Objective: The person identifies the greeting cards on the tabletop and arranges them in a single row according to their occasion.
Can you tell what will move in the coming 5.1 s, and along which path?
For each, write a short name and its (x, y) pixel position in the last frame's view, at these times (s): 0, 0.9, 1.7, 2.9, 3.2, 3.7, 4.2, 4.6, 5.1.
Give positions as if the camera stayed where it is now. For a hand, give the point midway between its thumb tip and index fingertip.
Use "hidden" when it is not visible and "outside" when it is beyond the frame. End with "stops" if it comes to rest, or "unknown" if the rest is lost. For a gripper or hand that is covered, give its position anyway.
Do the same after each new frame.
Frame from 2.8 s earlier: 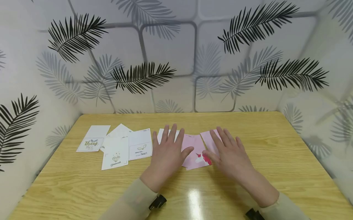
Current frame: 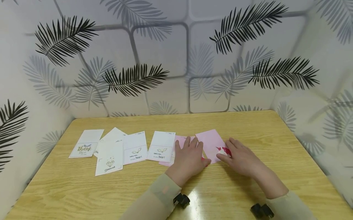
pink unicorn greeting card: (212, 145) (212, 145) (213, 146) (215, 145) (219, 140) (231, 135) (242, 134) (250, 133) (259, 134)
right hand: (219, 145) (219, 149) (217, 145) (223, 140) (228, 137) (237, 134) (248, 133) (256, 133) (264, 134)

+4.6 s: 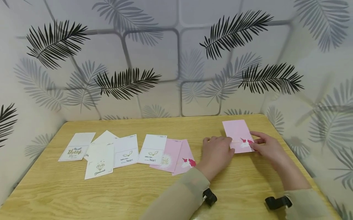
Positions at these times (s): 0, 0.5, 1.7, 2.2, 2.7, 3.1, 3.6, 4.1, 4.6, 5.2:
pink unicorn greeting card: (239, 136) (248, 137) (249, 138) (249, 138) (247, 138) (242, 138) stops
left hand: (229, 143) (237, 146) (240, 146) (241, 147) (242, 143) (240, 143) (211, 141) (188, 140) (178, 147) (179, 153)
right hand: (246, 136) (254, 137) (257, 139) (258, 140) (257, 140) (257, 137) (237, 132) (214, 134) (200, 139) (194, 143)

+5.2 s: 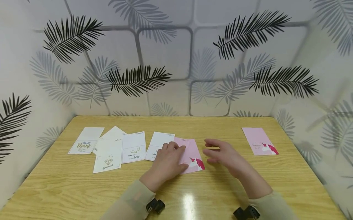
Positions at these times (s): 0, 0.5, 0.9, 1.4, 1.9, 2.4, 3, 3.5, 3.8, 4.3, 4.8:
pink unicorn greeting card: (190, 156) (190, 156) (189, 155) (188, 154) (192, 153) (206, 144) (218, 138) (226, 136) (231, 137) (235, 139) (237, 140)
left hand: (186, 153) (186, 154) (186, 154) (187, 153) (187, 153) (193, 145) (206, 141) (214, 139) (220, 139) (224, 140) (227, 141)
right hand: (203, 143) (200, 145) (200, 145) (196, 149) (202, 147) (215, 141) (226, 137) (234, 136) (239, 137) (242, 141) (243, 144)

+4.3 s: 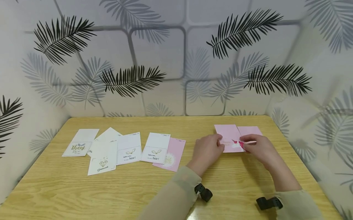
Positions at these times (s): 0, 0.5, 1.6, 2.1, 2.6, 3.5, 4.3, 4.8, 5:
left hand: (220, 139) (223, 140) (224, 142) (224, 142) (224, 142) (223, 140) (199, 130) (176, 134) (172, 137)
right hand: (237, 140) (238, 143) (235, 146) (234, 147) (235, 147) (235, 144) (229, 133) (210, 135) (204, 137)

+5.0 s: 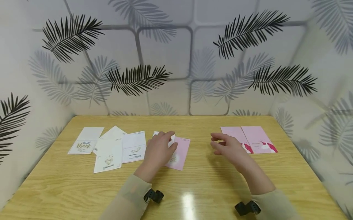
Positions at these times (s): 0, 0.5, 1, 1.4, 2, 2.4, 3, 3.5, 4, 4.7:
left hand: (177, 136) (175, 141) (175, 145) (175, 146) (176, 146) (176, 146) (176, 146) (176, 147) (177, 152) (177, 152)
right hand: (209, 136) (200, 140) (196, 142) (193, 143) (191, 144) (189, 144) (190, 142) (191, 142) (191, 140) (187, 142)

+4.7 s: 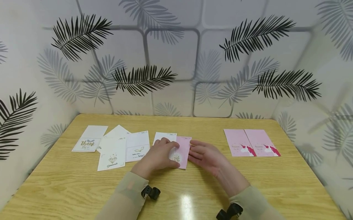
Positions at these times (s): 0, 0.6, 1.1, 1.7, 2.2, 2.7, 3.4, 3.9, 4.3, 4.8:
pink greeting card with gold lettering in a white circle: (180, 152) (183, 147) (195, 144) (205, 140) (212, 138) (215, 140) stops
left hand: (180, 153) (178, 149) (182, 141) (193, 138) (201, 137) (206, 140) (208, 142) stops
right hand: (190, 142) (191, 143) (202, 140) (213, 136) (221, 135) (222, 141) (221, 145) (220, 147) stops

